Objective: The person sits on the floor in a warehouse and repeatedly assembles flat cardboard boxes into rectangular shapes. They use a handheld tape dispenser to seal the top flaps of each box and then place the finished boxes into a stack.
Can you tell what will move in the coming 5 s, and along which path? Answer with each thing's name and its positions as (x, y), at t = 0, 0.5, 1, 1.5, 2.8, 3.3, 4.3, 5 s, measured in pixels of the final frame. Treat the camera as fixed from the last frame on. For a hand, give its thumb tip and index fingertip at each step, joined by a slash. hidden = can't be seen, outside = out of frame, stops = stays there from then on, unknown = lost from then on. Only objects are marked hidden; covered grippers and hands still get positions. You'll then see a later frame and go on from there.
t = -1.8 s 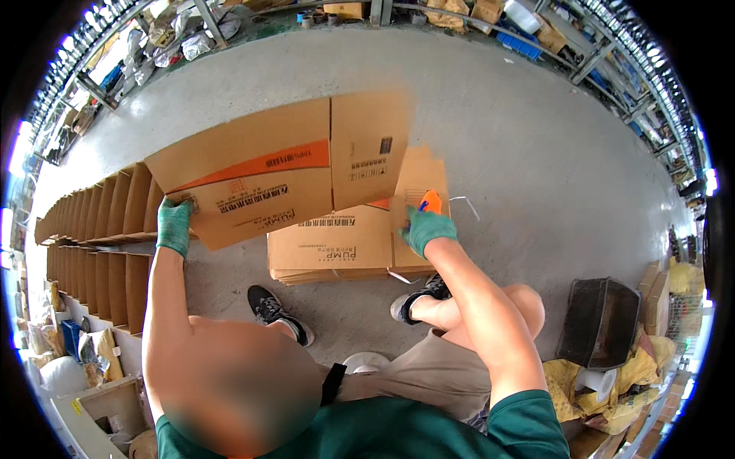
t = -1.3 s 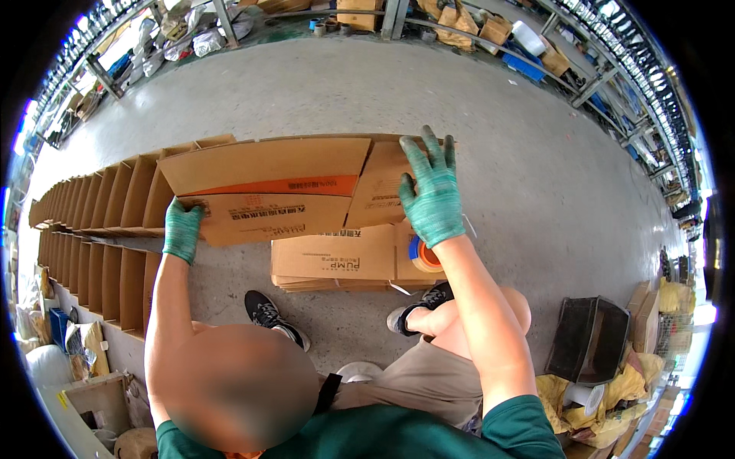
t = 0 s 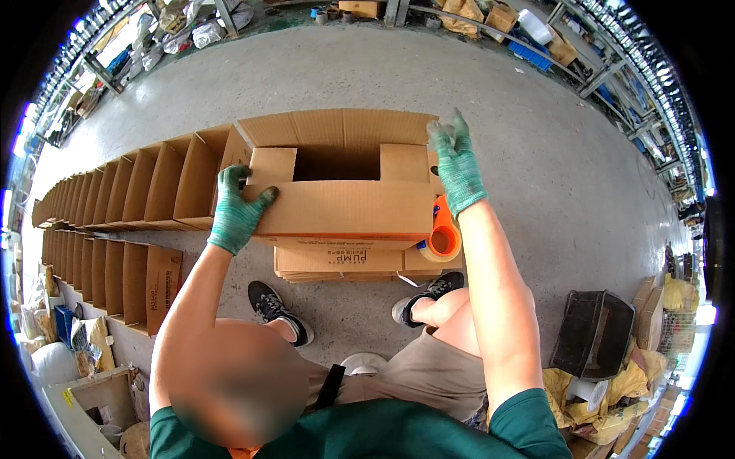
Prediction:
brown cardboard box with orange stripe: (339, 187) (340, 197) (342, 199) (343, 197) (322, 198) (322, 198) (337, 193) (344, 194)
blue and orange tape dispenser: (442, 233) (442, 233) (437, 238) (449, 152) (351, 173) (321, 178) (451, 178) (447, 194)
left hand: (272, 192)/(248, 166) (259, 182)/(256, 160) (263, 186)/(261, 164) (265, 186)/(261, 163) (331, 173)/(347, 183) (228, 182)/(237, 186) (265, 173)/(274, 160) (276, 180)/(269, 161)
right hand: (431, 130)/(446, 121) (403, 177)/(410, 153) (428, 208)/(429, 194) (462, 151)/(463, 138) (398, 167)/(393, 154) (365, 176)/(375, 158) (479, 177)/(478, 159) (450, 212)/(447, 196)

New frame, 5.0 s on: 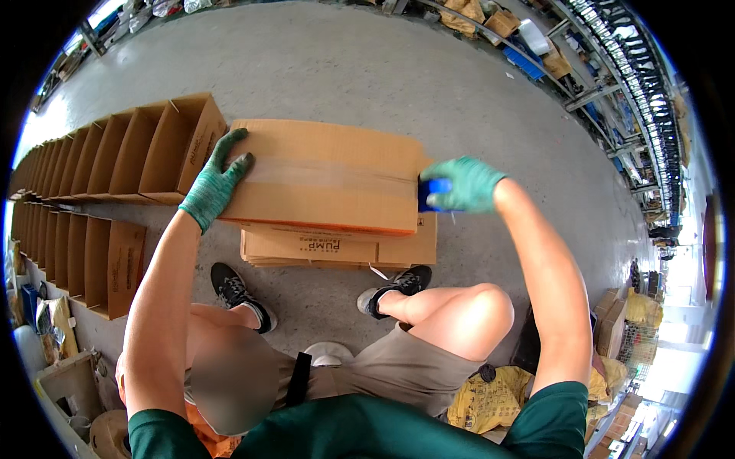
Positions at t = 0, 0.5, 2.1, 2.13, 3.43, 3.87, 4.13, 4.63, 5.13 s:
brown cardboard box with orange stripe: (325, 179) (313, 181) (196, 167) (168, 185) (121, 274) (151, 271) stops
blue and orange tape dispenser: (435, 190) (427, 208) (406, 214) (406, 214) (406, 214) (414, 205) (416, 200) (415, 198) (402, 233)
brown cardboard box with orange stripe: (335, 244) (335, 244) (335, 244) (335, 244) (335, 244) (335, 244) (335, 244) (361, 209) (294, 168)
left hand: (251, 157)/(246, 135) (261, 160)/(253, 134) (151, 152)/(164, 146) (142, 160)/(152, 153) (162, 294)/(149, 281) (161, 212)/(163, 200) (236, 193)/(237, 183) (251, 183)/(248, 175) (164, 171)/(165, 156)
right hand: (433, 208)/(430, 191) (424, 178)/(416, 182) (432, 139)/(394, 110) (421, 142)/(381, 112) (375, 192)/(364, 193) (421, 216)/(429, 193) (401, 228)/(398, 207) (394, 217)/(394, 205) (395, 203)/(398, 182)

